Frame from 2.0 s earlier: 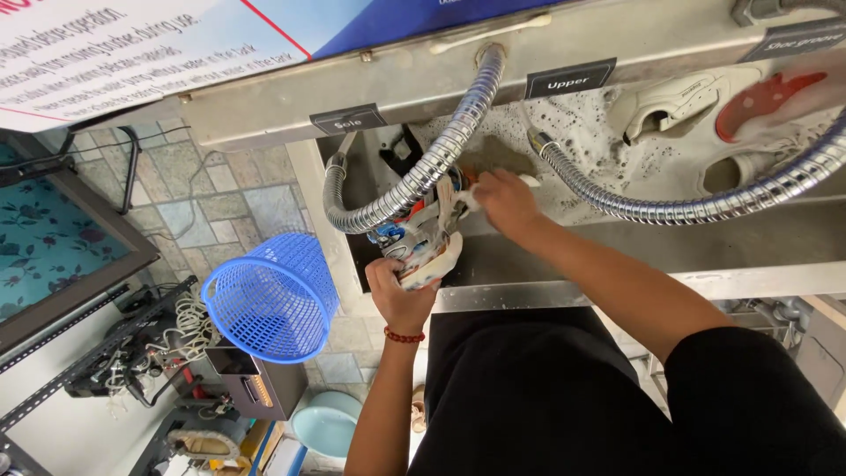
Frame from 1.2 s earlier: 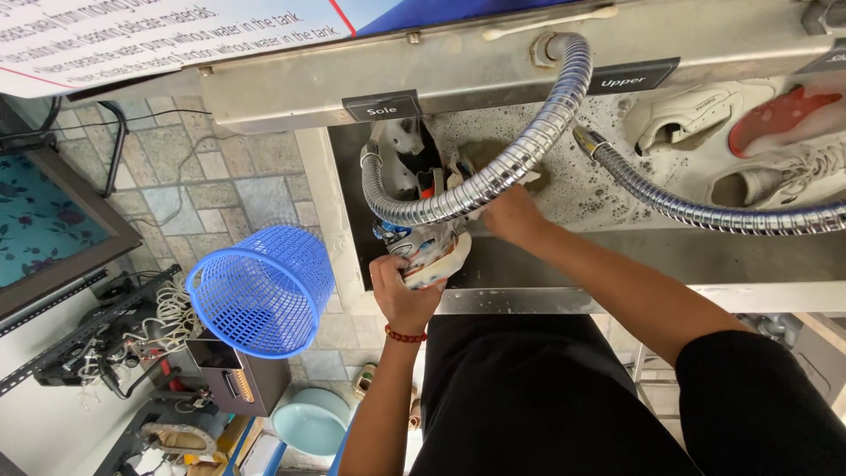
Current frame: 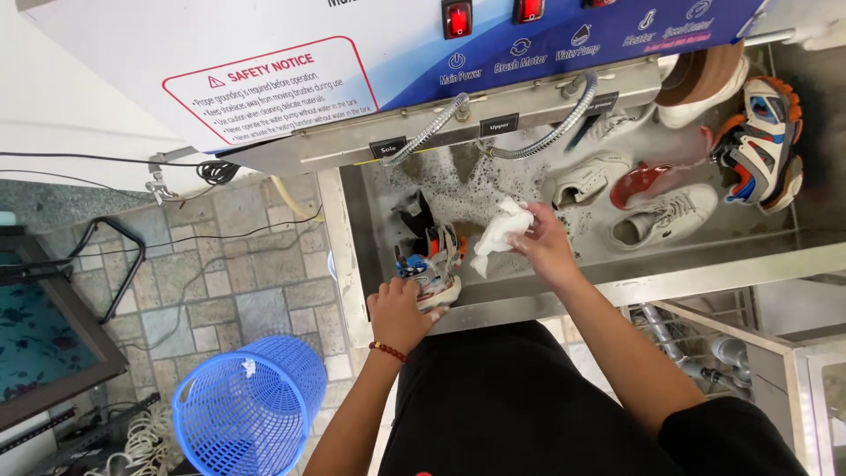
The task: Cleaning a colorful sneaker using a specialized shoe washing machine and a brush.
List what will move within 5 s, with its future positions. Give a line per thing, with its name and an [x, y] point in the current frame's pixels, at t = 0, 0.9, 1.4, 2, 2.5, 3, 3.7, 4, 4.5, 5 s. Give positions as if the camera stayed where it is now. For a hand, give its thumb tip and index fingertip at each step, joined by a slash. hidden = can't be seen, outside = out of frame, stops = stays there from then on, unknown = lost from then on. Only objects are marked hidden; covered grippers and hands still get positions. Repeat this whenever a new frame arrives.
colorful orange, blue and white sneaker: [428, 254] [448, 206] [448, 206] [448, 206] [448, 206] [445, 201] [473, 217] [485, 216] [496, 214] [492, 212]
white cleaning sponge: [501, 231] [488, 264] [508, 258] [480, 244] [489, 235] [511, 213] [507, 235] [527, 225] [523, 230] [468, 202]
left hand: [445, 312]/[416, 294] [469, 275]/[467, 269] [469, 270]/[472, 257] [478, 242]/[478, 239] [470, 233]/[465, 228] [434, 221]/[398, 193] [440, 215]/[445, 225] [452, 218]/[477, 218] [481, 223]/[483, 215] [471, 226]/[476, 221]
right hand: [509, 233]/[517, 209] [518, 257]/[509, 257] [538, 261]/[530, 256] [539, 263]/[546, 246] [498, 245]/[498, 224] [505, 234]/[489, 219] [512, 230]/[495, 218] [532, 222]/[513, 201] [522, 236]/[533, 215] [474, 214]/[472, 201]

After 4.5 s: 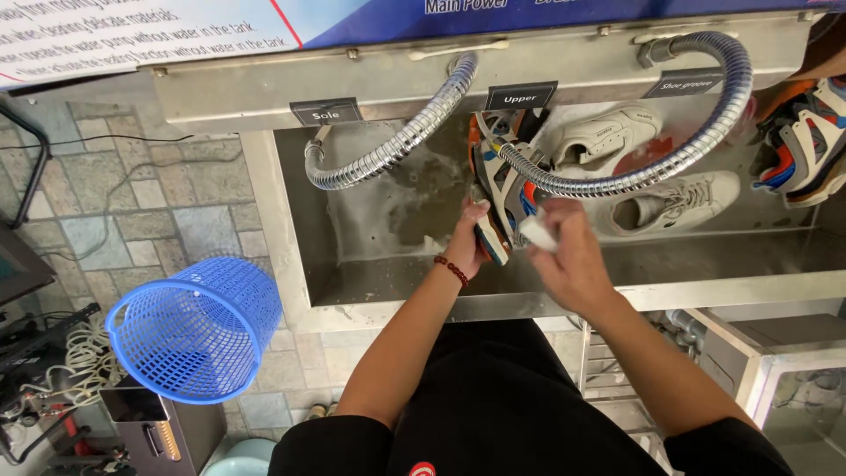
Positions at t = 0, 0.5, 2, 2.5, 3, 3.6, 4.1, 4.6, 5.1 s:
colorful orange, blue and white sneaker: [502, 188] [498, 179] [483, 178] [479, 192] [463, 195] [460, 195] [456, 198] [449, 195] [446, 196]
white cleaning sponge: [537, 234] [471, 179] [471, 246] [490, 259] [484, 253] [532, 242] [480, 252] [489, 247] [477, 244]
left hand: [484, 204]/[486, 186] [469, 197]/[477, 186] [460, 193]/[480, 192] [443, 207]/[481, 200] [418, 217]/[481, 206] [416, 220]/[473, 204] [410, 226]/[459, 199] [408, 223]/[463, 201] [411, 222]/[453, 188]
right hand: [534, 241]/[554, 217] [476, 196]/[477, 179] [486, 259]/[482, 242] [492, 271]/[492, 261] [488, 270]/[488, 254] [551, 249]/[539, 233] [490, 269]/[486, 250] [495, 266]/[497, 249] [484, 256]/[489, 233]

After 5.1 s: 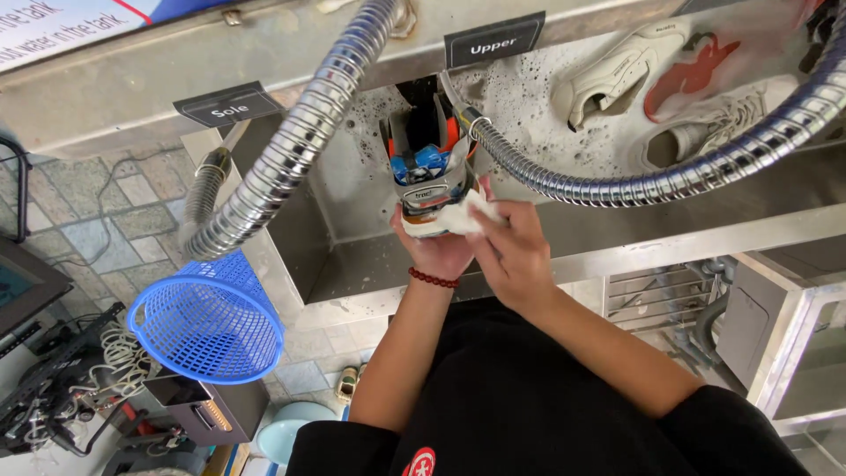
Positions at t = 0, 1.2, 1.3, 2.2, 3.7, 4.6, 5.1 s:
colorful orange, blue and white sneaker: [430, 161] [451, 166] [445, 162] [427, 197] [415, 174] [448, 205] [433, 221]
white cleaning sponge: [469, 214] [521, 176] [518, 178] [510, 203] [490, 200] [499, 226] [471, 259]
left hand: [391, 199]/[436, 150] [441, 241]/[417, 169] [447, 241]/[414, 170] [362, 218]/[390, 197] [405, 232]/[422, 202] [474, 271]/[419, 218] [462, 277]/[449, 259]
right hand: [479, 227]/[481, 199] [494, 195]/[491, 165] [485, 195]/[485, 167] [522, 197]/[489, 165] [486, 209]/[489, 190] [488, 240]/[495, 222] [491, 273]/[480, 240]

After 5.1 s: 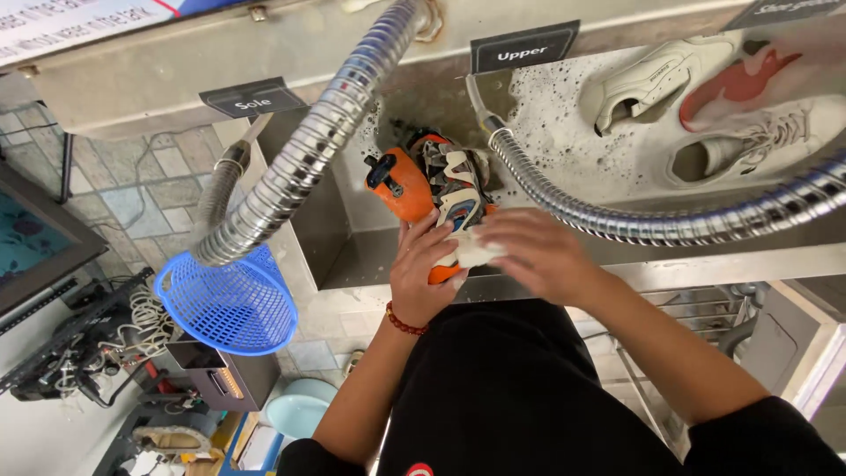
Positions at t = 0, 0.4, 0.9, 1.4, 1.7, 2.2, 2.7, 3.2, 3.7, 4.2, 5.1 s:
colorful orange, blue and white sneaker: [440, 205] [445, 215] [450, 216] [428, 205] [425, 209] [435, 217] [450, 218] [441, 212] stops
white cleaning sponge: [476, 247] [481, 259] [530, 218] [513, 229] [504, 235] [487, 245] [517, 210] [497, 212] [491, 215] [490, 227] [525, 209]
left hand: [466, 266]/[453, 245] [464, 278]/[450, 259] [456, 276]/[457, 263] [459, 281]/[445, 254] [465, 273]/[448, 245] [459, 275]/[444, 260] [463, 272]/[447, 263] [469, 268]/[450, 256] [462, 270]/[449, 255] [462, 267]/[449, 253] [464, 265]/[441, 251]
right hand: [495, 263]/[486, 228] [502, 266]/[491, 255] [540, 233]/[532, 210] [502, 250]/[503, 234] [501, 265]/[495, 252] [499, 251]/[494, 238] [511, 202]/[517, 195] [498, 225]/[501, 202] [497, 222]/[497, 212] [497, 229]/[499, 223] [547, 182]/[508, 198]

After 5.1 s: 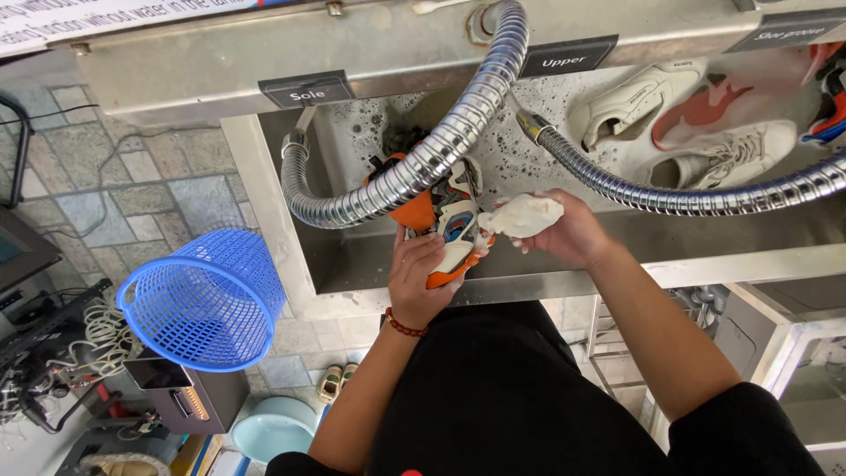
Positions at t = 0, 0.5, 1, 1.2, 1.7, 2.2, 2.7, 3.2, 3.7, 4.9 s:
colorful orange, blue and white sneaker: [443, 212] [442, 207] [436, 213] [433, 211] [433, 216] [439, 194] [428, 196] [435, 202] [430, 196] [428, 198]
white cleaning sponge: [522, 216] [497, 243] [500, 233] [495, 230] [490, 262] [492, 269] [515, 272] [508, 280] [502, 287] [513, 213]
left hand: [465, 268]/[445, 253] [463, 267]/[445, 253] [463, 269]/[443, 254] [460, 272]/[442, 256] [458, 273]/[438, 258] [482, 262]/[461, 246] [466, 255]/[441, 240] [465, 266]/[448, 250] [458, 263]/[436, 245] [440, 242]/[411, 221]
right hand: [544, 191]/[505, 205] [498, 236]/[508, 207] [493, 244]/[497, 216] [497, 245]/[488, 217] [491, 277]/[477, 254] [488, 274]/[485, 261] [500, 282]/[493, 267] [506, 268]/[500, 252] [494, 274]/[490, 266] [501, 220]/[509, 195]

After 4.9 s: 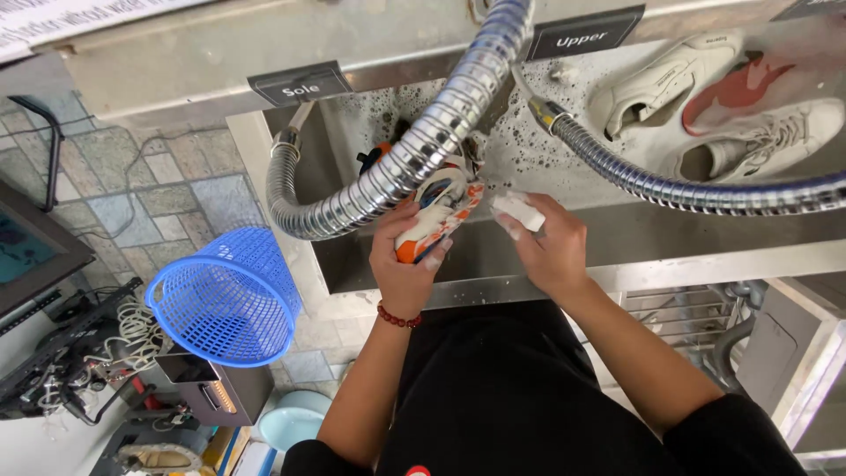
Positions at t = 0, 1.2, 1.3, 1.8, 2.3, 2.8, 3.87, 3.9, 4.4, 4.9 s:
colorful orange, blue and white sneaker: [432, 198] [442, 162] [442, 158] [467, 146] [460, 128] [454, 142] [478, 152] [478, 152] [468, 149] [487, 158]
white cleaning sponge: [518, 212] [453, 190] [456, 185] [543, 187] [505, 164] [495, 171] [536, 197] [527, 200] [515, 197] [573, 178]
left hand: [445, 242]/[416, 222] [436, 181]/[458, 143] [439, 176]/[469, 143] [504, 204]/[510, 142] [515, 184]/[514, 155] [521, 188]/[515, 143] [530, 200]/[533, 160] [529, 198]/[532, 159] [527, 198]/[527, 159] [506, 196]/[525, 143]
right hand: [506, 218]/[514, 193] [461, 204]/[454, 187] [462, 198]/[456, 182] [533, 209]/[555, 158] [506, 186]/[506, 163] [514, 200]/[499, 185] [540, 214]/[542, 202] [532, 216]/[535, 207] [524, 216]/[514, 207] [573, 192]/[583, 160]

